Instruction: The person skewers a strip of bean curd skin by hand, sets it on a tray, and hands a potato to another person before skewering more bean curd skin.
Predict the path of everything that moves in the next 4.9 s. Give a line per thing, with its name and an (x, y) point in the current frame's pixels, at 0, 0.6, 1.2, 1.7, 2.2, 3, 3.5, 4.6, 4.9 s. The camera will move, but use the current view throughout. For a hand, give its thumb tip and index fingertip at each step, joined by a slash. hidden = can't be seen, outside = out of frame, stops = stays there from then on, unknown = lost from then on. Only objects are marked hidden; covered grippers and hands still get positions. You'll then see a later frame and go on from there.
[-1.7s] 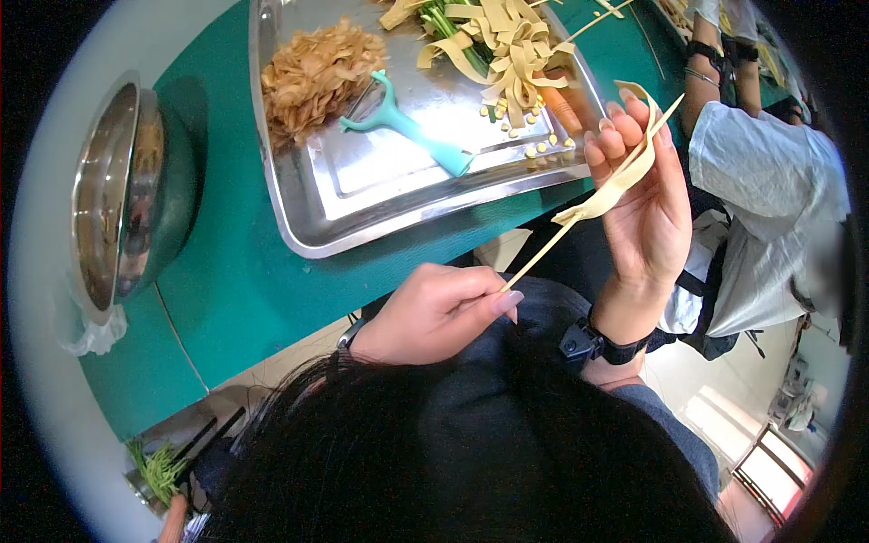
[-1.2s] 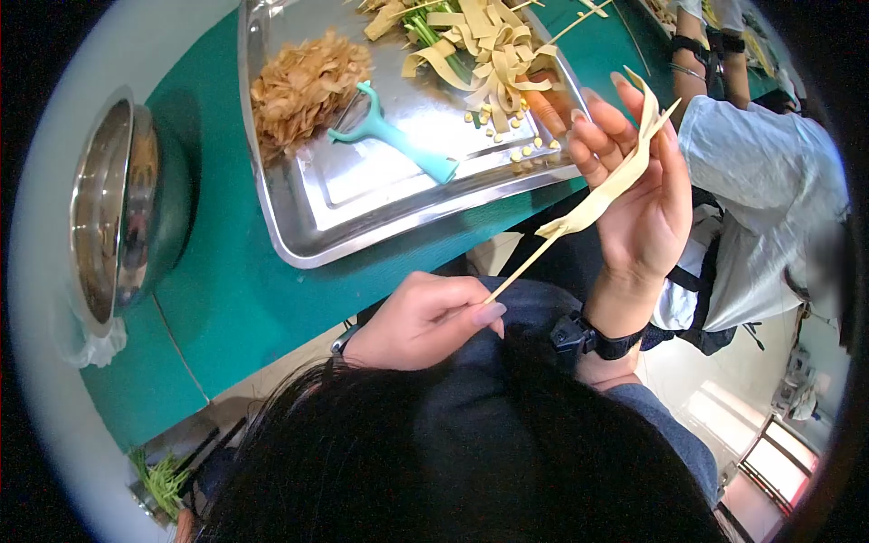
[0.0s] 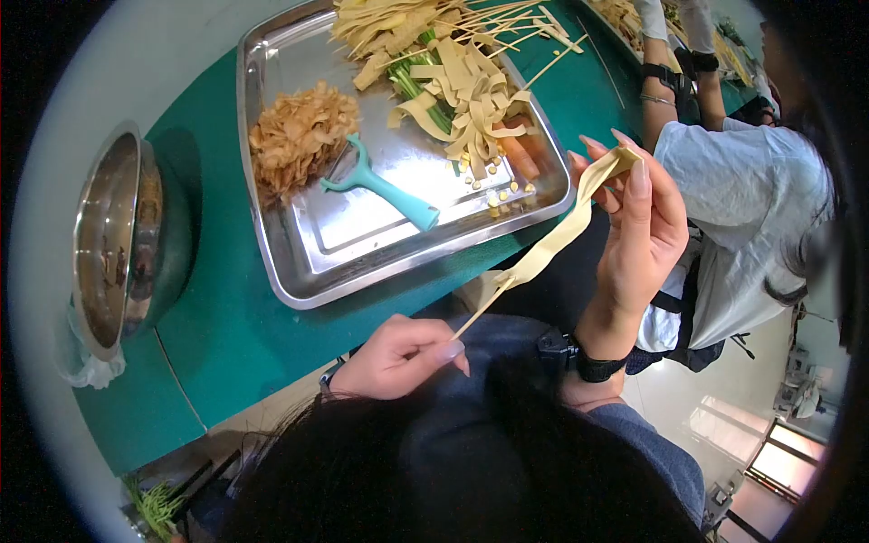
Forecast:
bamboo skewer: (543, 252) (539, 262) (530, 247) (521, 242) (514, 225) (506, 210) (523, 233) (530, 248) (532, 244)
bean curd skin strip: (568, 228) (565, 240) (547, 226) (537, 215) (534, 193) (525, 176) (532, 213) (545, 230) (545, 230)
left hand: (457, 350)/(460, 365) (451, 356)/(456, 376) (452, 346)/(457, 367) (452, 341)/(458, 359) (450, 333)/(456, 353) (453, 315)/(459, 335) (457, 329)/(460, 346) (454, 338)/(459, 359) (457, 338)/(461, 354)
right hand: (642, 172)/(621, 138) (624, 188)/(618, 160) (582, 201)/(522, 190) (542, 207)/(512, 203) (501, 249)/(479, 228) (475, 250)/(455, 242) (554, 183)/(518, 180) (607, 172)/(609, 148) (599, 174)/(605, 152)

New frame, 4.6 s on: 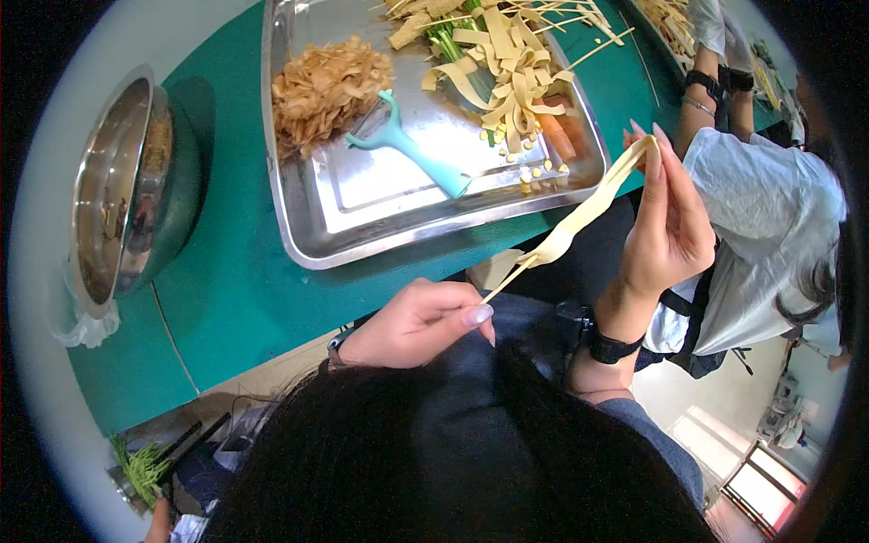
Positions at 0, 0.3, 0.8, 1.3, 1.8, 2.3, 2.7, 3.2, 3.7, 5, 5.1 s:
bamboo skewer: (569, 227) (572, 223) (573, 224) (571, 221) (565, 211) (557, 210) (538, 178) (525, 166) (533, 172) (569, 231) (568, 230)
bean curd skin strip: (588, 210) (588, 210) (591, 208) (589, 204) (585, 194) (574, 189) (558, 147) (541, 141) (549, 148) (580, 220) (580, 220)
left hand: (483, 312)/(483, 336) (485, 313)/(485, 330) (484, 306)/(486, 324) (482, 312)/(485, 328) (487, 301)/(488, 317) (484, 297)/(486, 316) (476, 279)/(483, 302) (477, 277)/(484, 299) (476, 285)/(488, 308) (492, 315)/(496, 338) (491, 315)/(496, 336)
right hand: (656, 161)/(660, 138) (647, 162)/(656, 142) (651, 146)/(623, 127) (643, 146)/(612, 138) (619, 162)/(568, 152) (579, 177)/(541, 176) (515, 216)/(500, 200) (501, 211)/(484, 195) (506, 219)/(490, 198) (633, 166)/(606, 152) (631, 169)/(605, 155)

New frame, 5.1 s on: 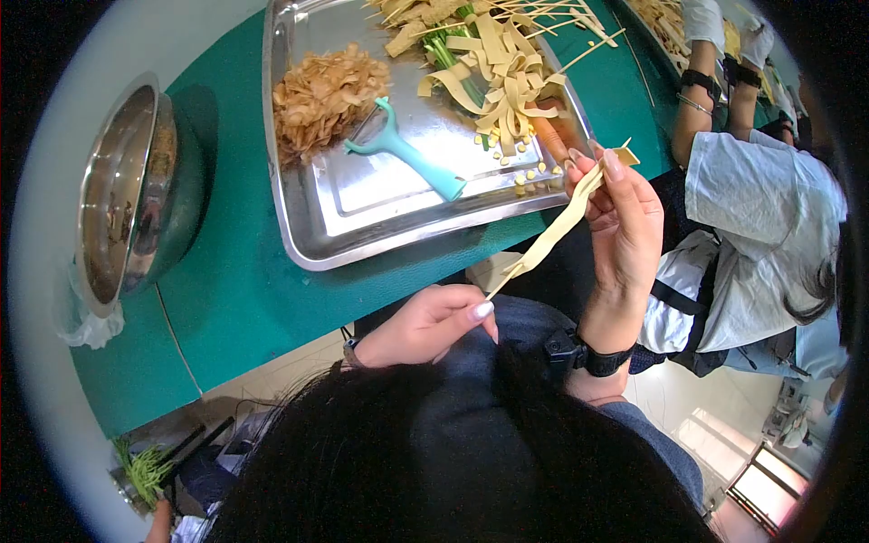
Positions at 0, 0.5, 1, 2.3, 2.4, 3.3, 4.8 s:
bamboo skewer: (558, 227) (553, 217) (543, 208) (545, 191) (547, 193) (513, 174) hidden
bean curd skin strip: (569, 216) (565, 203) (552, 193) (553, 181) (553, 183) (525, 137) hidden
left hand: (484, 310)/(491, 332) (480, 300)/(487, 329) (476, 296)/(482, 324) (482, 292)/(479, 292) (483, 295)/(479, 292) (494, 285)/(490, 284) (429, 331)/(441, 328)
right hand: (617, 163)/(592, 151) (599, 168)/(571, 157) (547, 196)/(521, 193) (548, 208)/(526, 190) (546, 207)/(524, 191) (487, 254)/(471, 241) outside

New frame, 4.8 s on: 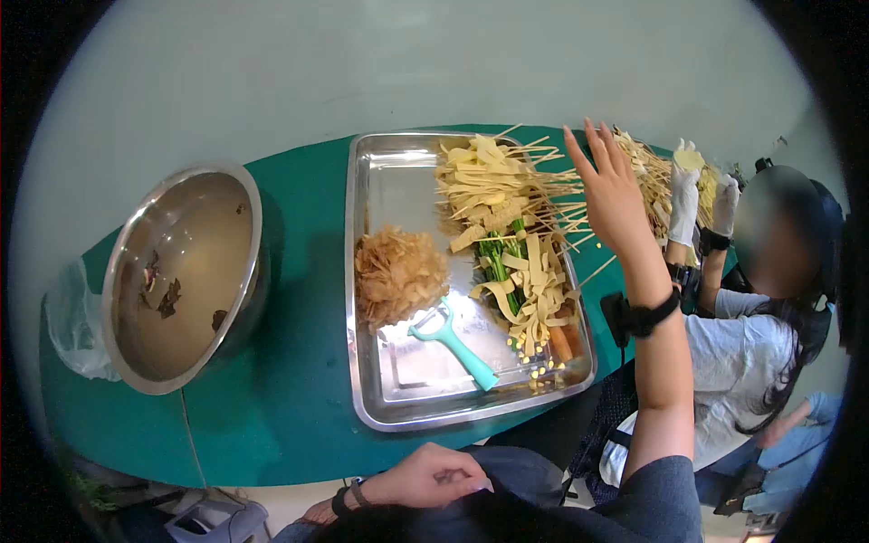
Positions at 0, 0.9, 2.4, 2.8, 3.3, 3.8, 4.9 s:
bamboo skewer: (595, 273) (595, 273) (572, 272) (558, 254) (660, 272) (632, 338) (635, 348)
bean curd skin strip: hidden hidden hidden (542, 263) (609, 289) (560, 403) (487, 414)
left hand: (481, 486)/(487, 484) (518, 478)/(518, 483) (497, 478)/(499, 483) (498, 479)/(500, 483) (500, 451)/(511, 451) (530, 392)/(551, 374) (495, 416)/(499, 393)
right hand: (604, 184)/(572, 136) (621, 276)/(615, 265) (557, 290)/(567, 280) (550, 274)/(559, 268) (620, 305)/(619, 301) (570, 440)/(576, 431) (587, 423)/(564, 418)

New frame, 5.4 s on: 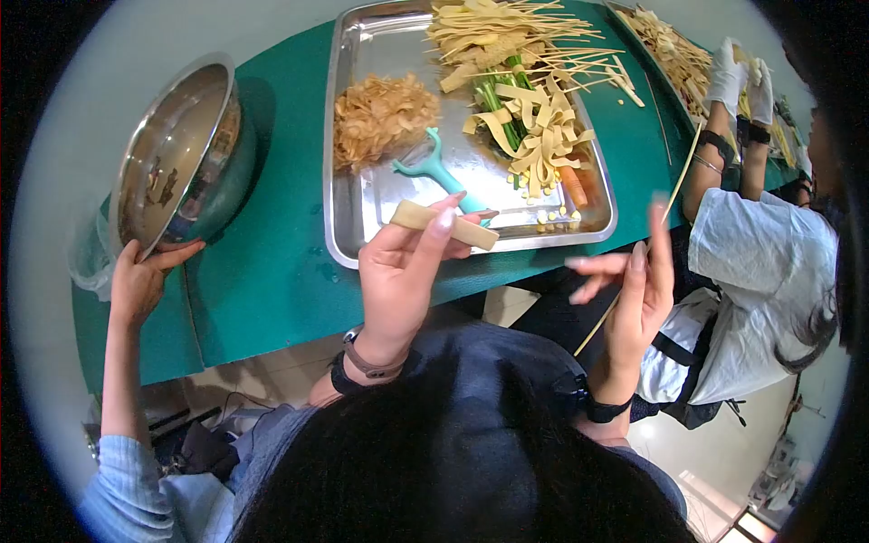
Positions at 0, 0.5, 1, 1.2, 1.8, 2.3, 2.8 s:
bamboo skewer: (656, 242) (661, 240) (611, 266) (601, 279) (603, 308) (615, 320) (624, 332)
bean curd skin strip: (444, 225) (437, 221) (434, 218) (432, 219) (431, 234) (443, 261) (450, 275)
left hand: (445, 219)/(455, 197) (434, 215)/(448, 195) (431, 209)/(445, 191) (432, 211)/(442, 189) (455, 233)/(452, 206) (474, 249)/(476, 230) (484, 262)/(494, 242)
right hand: (634, 256)/(639, 206) (701, 243)/(665, 184) (699, 291)/(630, 275) (687, 306)/(610, 286) (673, 353)/(601, 309) (686, 380)/(616, 322) (684, 383)/(616, 325)

